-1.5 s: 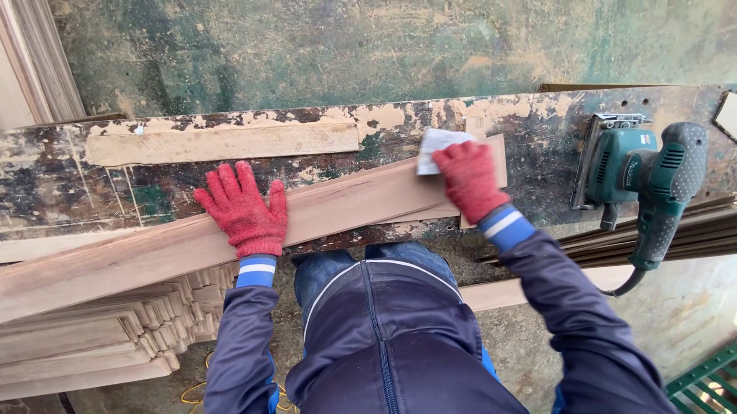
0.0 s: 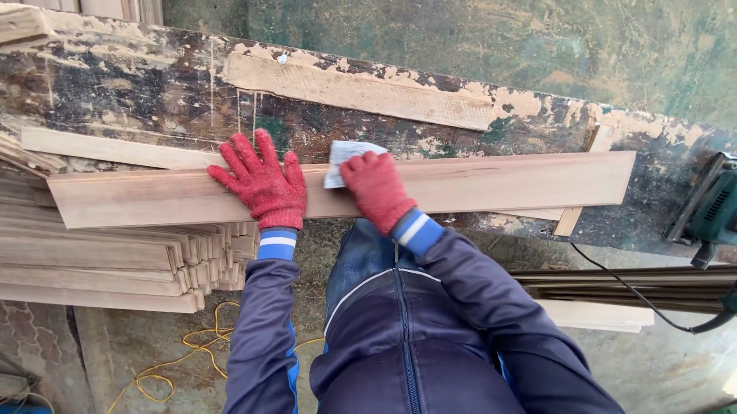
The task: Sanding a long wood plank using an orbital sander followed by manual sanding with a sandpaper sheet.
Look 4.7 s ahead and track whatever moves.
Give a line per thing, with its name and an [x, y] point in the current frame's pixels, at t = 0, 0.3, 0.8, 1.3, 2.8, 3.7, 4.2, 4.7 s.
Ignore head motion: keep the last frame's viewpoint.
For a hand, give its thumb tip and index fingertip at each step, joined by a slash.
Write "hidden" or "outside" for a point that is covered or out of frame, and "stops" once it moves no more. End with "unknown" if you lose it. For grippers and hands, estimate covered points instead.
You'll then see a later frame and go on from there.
long wood plank: [334, 190] [333, 191] [342, 188] [330, 196] [367, 195] [364, 190] [369, 185] [363, 182]
white sandpaper sheet: [354, 163] [429, 158] [643, 161] [593, 187] [616, 178] [631, 171] [526, 146] [547, 149]
left hand: [296, 155]/[262, 133] [295, 156]/[260, 135] [331, 146]/[290, 128] [399, 155]/[367, 138] [404, 157]/[379, 137] [401, 150]/[371, 134] stops
right hand: [365, 179]/[356, 174] [437, 173]/[425, 167] [633, 188]/[633, 162] [578, 216]/[581, 182] [596, 210]/[600, 178] [627, 200]/[620, 169] [519, 167]/[515, 158] [542, 167]/[534, 160]

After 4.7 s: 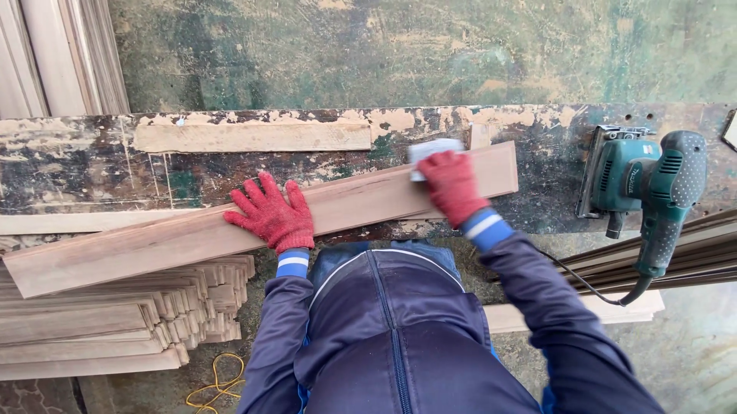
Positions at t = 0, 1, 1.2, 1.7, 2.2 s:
long wood plank: [265, 220] [283, 212] [289, 204] [294, 202] [297, 210]
white sandpaper sheet: [434, 158] [517, 157] [519, 151] [514, 130] [517, 140]
left hand: [293, 181]/[262, 172] [376, 166]/[354, 141] [377, 164]/[357, 136] [374, 164]/[357, 138] [374, 167]/[355, 143]
right hand: [435, 174]/[425, 170] [509, 158]/[516, 164] [507, 151]/[514, 160] [500, 136]/[506, 143] [503, 145]/[509, 152]

